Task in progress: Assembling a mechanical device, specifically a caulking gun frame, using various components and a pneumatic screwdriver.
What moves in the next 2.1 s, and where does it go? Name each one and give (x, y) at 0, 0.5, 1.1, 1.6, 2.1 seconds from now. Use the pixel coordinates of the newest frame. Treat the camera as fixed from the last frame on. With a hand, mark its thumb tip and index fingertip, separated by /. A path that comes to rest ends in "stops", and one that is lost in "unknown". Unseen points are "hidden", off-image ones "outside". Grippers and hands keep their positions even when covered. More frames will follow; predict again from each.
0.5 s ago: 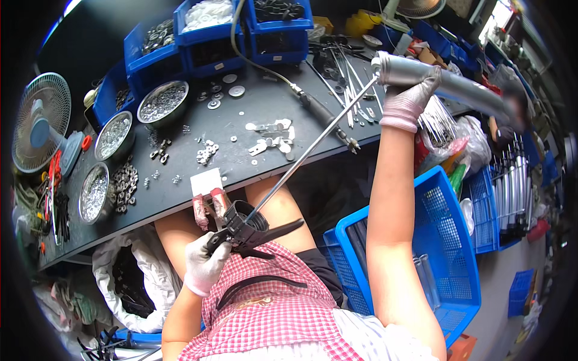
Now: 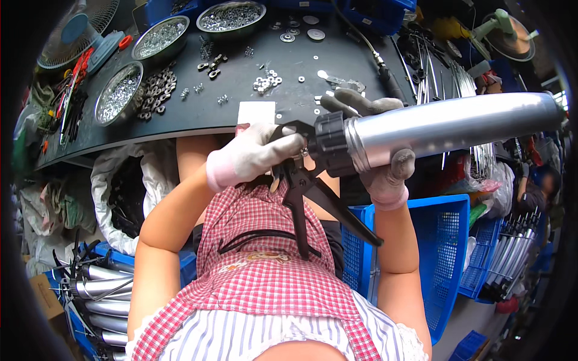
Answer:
silver aluminum barrel tube: (452, 125) (449, 144) (442, 153) (449, 154) (87, 20)
black caulking gun handle with rod: (307, 162) (306, 160) (329, 143) (332, 160) (121, 142)
left hand: (302, 140)/(304, 153) (338, 162)/(353, 82) (341, 167)/(374, 79) (347, 156)/(387, 106) (122, 122)/(86, 114)
right hand: (417, 162)/(369, 98) (375, 146)/(358, 109) (388, 153)/(360, 117) (384, 153)/(373, 127) (364, 191)/(362, 191)

